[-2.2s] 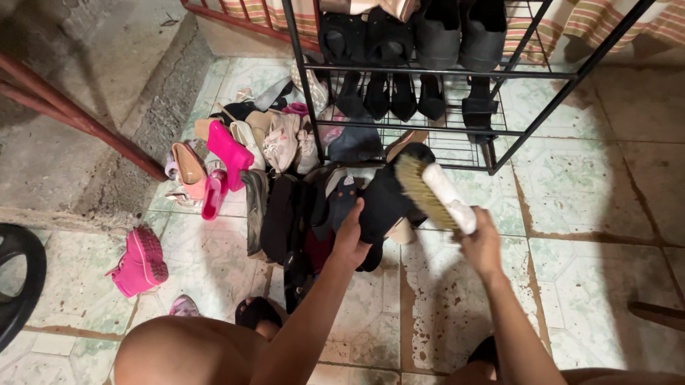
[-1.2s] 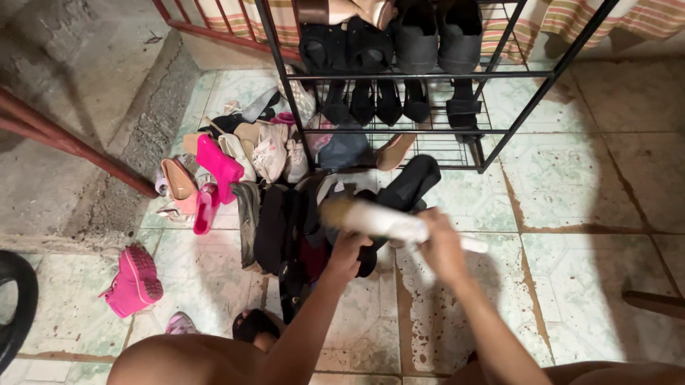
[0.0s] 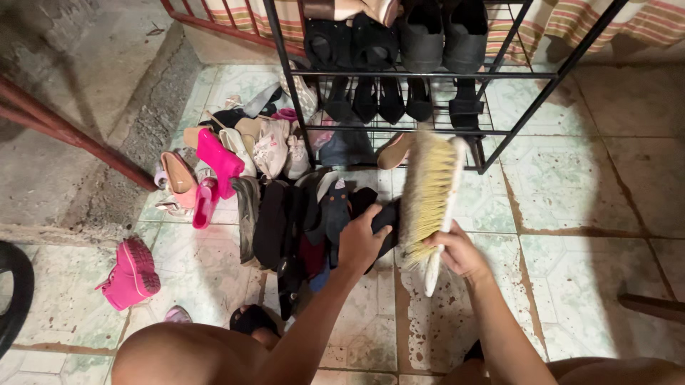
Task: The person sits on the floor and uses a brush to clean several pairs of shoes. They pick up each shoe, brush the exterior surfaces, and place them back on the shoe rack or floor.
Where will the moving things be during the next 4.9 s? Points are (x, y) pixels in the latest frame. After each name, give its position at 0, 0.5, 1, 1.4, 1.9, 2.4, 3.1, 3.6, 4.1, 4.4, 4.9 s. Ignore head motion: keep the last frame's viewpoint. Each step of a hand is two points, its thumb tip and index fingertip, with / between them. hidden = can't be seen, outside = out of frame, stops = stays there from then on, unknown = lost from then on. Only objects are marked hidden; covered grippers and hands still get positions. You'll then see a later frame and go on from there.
white hand brush with yellow bristles: (437, 201) (392, 225) (433, 212) (398, 208) (401, 201) (432, 190) (388, 215) (392, 213) (449, 193) (415, 204) (429, 213)
black slide sandal: (385, 218) (393, 183) (363, 182) (378, 177) (382, 173) (382, 199) (397, 203) (402, 203) (398, 219) (382, 227) (369, 209)
left hand: (389, 228)/(380, 208) (366, 216)/(361, 209) (353, 209)/(347, 193) (369, 219)/(366, 203) (372, 216)/(369, 196) (377, 219)/(372, 196) (382, 224)/(377, 212) (385, 226)/(380, 217) (394, 223)/(385, 194) (385, 215)/(375, 196) (361, 205)/(357, 195)
right hand: (428, 244)/(420, 221) (411, 261)/(402, 225) (451, 238)/(452, 218) (421, 235)/(426, 214) (427, 231)/(429, 215) (436, 228)/(445, 210) (425, 236)/(425, 220) (425, 237)/(426, 223) (446, 236)/(451, 210) (431, 240)/(431, 216) (447, 239)/(445, 222)

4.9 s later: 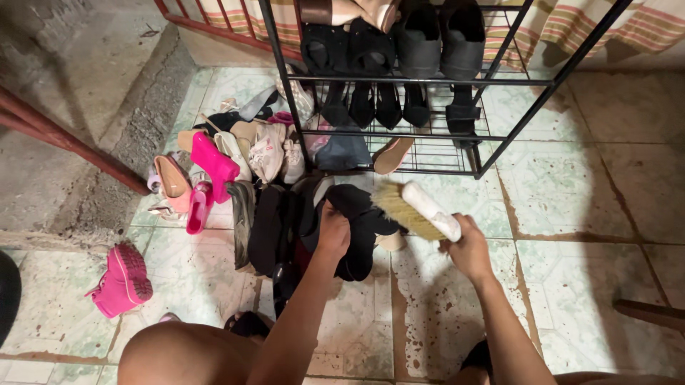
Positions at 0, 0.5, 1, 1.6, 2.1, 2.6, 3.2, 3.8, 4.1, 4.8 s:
white hand brush with yellow bristles: (422, 213) (429, 214) (433, 214) (449, 199) (445, 203) (452, 208) (433, 206) (470, 204) (440, 212) (513, 174)
black slide sandal: (362, 210) (361, 205) (358, 205) (369, 204) (356, 197) (350, 196) (359, 199) (371, 195) (382, 185) (461, 119)
left hand: (353, 206)/(349, 196) (345, 202)/(340, 192) (341, 201)/(332, 192) (375, 203)/(366, 195) (347, 198)/(340, 191) (341, 192)/(333, 185) (353, 200)/(347, 198) (367, 192)/(356, 188) (391, 183)/(385, 178) (457, 163)/(455, 156)
right hand: (440, 239)/(437, 222) (443, 239)/(442, 219) (444, 246)/(445, 225) (434, 237)/(433, 216) (461, 239)/(466, 219) (466, 239)/(472, 222) (446, 240)/(449, 223) (457, 238)/(457, 216) (439, 243)/(431, 221) (489, 200)/(485, 191)

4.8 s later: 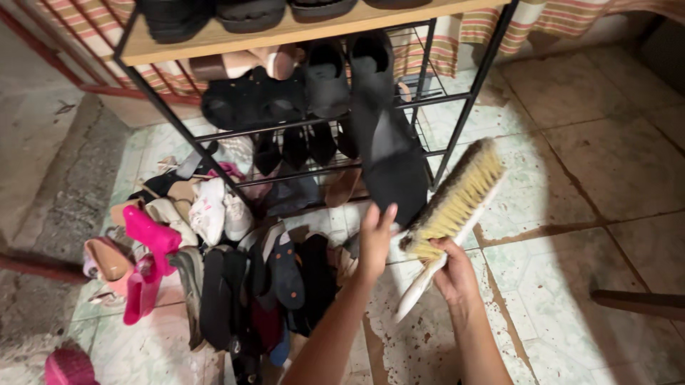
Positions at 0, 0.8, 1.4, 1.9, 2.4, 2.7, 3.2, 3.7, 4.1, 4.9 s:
white hand brush with yellow bristles: (455, 211) (460, 211) (450, 214) (415, 224) (342, 258) (351, 258) (356, 263) (366, 267) (365, 273) (368, 279)
black slide sandal: (390, 163) (417, 72) stops
left hand: (393, 210)/(393, 200) (432, 105)/(430, 119) (420, 96)/(430, 108) (364, 207)/(368, 204) (269, 281)/(258, 269) (234, 312)/(205, 308) (235, 317)/(205, 339) (306, 301)/(285, 305) (309, 313)/(290, 307) (323, 275)/(323, 273)
right hand: (435, 243)/(431, 232) (443, 237)/(442, 235) (436, 237)/(435, 230) (401, 250)/(405, 238) (338, 286)/(341, 271) (345, 287)/(349, 276) (352, 287)/(355, 274) (364, 293)/(363, 286) (363, 299)/(363, 293) (363, 305)/(360, 301)

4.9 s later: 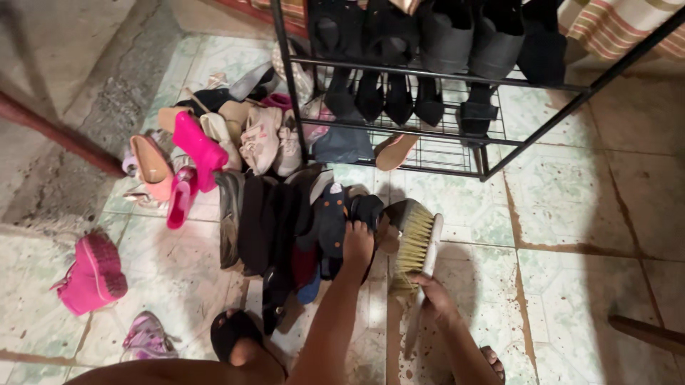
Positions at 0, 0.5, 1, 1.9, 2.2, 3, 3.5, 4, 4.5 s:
white hand brush with yellow bristles: (418, 252) (462, 241) (486, 227) (402, 234) (502, 214) (433, 230) (418, 240) (413, 244) (412, 232)
black slide sandal: (367, 219) (395, 218) (427, 223) (408, 216) (391, 217) (386, 207) (370, 217) (377, 223) (386, 227)
left hand: (368, 237)/(366, 235) (395, 208)/(389, 204) (411, 222)/(423, 218) (393, 254)/(407, 222) (378, 248)/(389, 215) (384, 242)/(389, 203) (399, 245)/(401, 237) (393, 240)/(394, 227) (398, 242)/(399, 231)
right hand: (409, 276)/(403, 272) (454, 260)/(443, 248) (463, 262)/(466, 236) (438, 271)/(450, 254) (497, 263)/(506, 243) (445, 269)/(453, 247) (450, 269)/(454, 254) (455, 273)/(456, 256) (451, 265)/(460, 246)

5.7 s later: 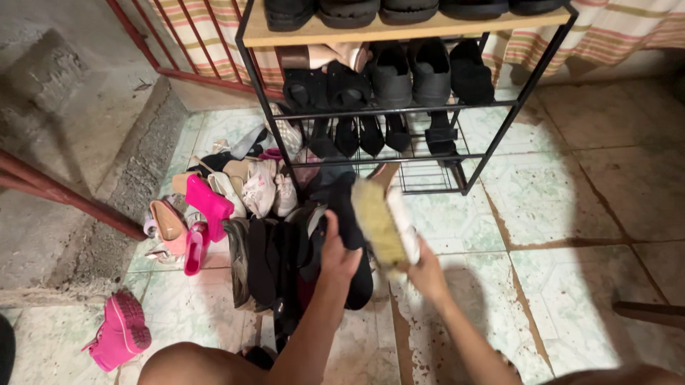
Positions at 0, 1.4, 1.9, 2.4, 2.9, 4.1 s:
white hand brush with yellow bristles: (389, 226) (462, 200) (411, 225) (405, 226) (401, 232) (424, 214)
black slide sandal: (346, 211) (395, 224) (379, 217) (375, 210) (373, 207) (377, 225)
left hand: (329, 215)/(350, 201) (361, 219)/(378, 213) (350, 223)/(361, 212) (342, 219)/(358, 218) (342, 219)/(354, 217) (372, 252)/(382, 229)
right hand: (399, 266)/(405, 238) (442, 230)/(446, 216) (435, 253)/(433, 235) (432, 253)/(430, 237) (428, 260)/(428, 241) (445, 246)/(445, 227)

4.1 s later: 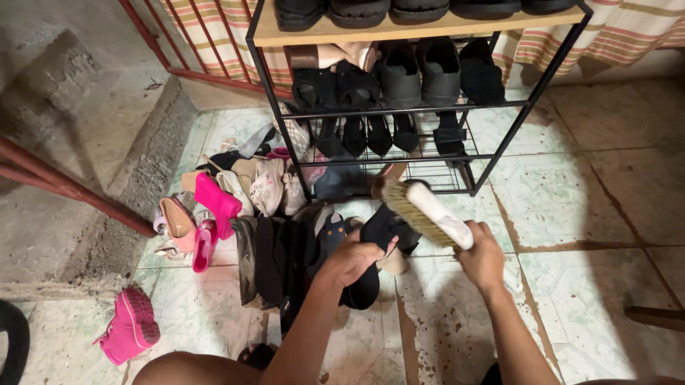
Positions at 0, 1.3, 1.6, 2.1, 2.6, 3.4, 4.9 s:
white hand brush with yellow bristles: (431, 215) (408, 225) (470, 213) (450, 209) (461, 217) (409, 198) (419, 230)
black slide sandal: (383, 225) (383, 214) (397, 201) (401, 235) (379, 186) (395, 204) (382, 235)
left hand: (378, 252)/(389, 229) (365, 255)/(376, 226) (369, 248)/(377, 217) (403, 244)/(405, 233) (364, 218)/(363, 202) (380, 230)/(379, 216) (369, 240)/(377, 252)
right hand: (452, 247)/(453, 228) (436, 258)/(436, 237) (454, 247)/(453, 235) (438, 249)/(439, 226) (466, 249)/(478, 231) (437, 236)/(444, 218) (448, 244)/(449, 235)

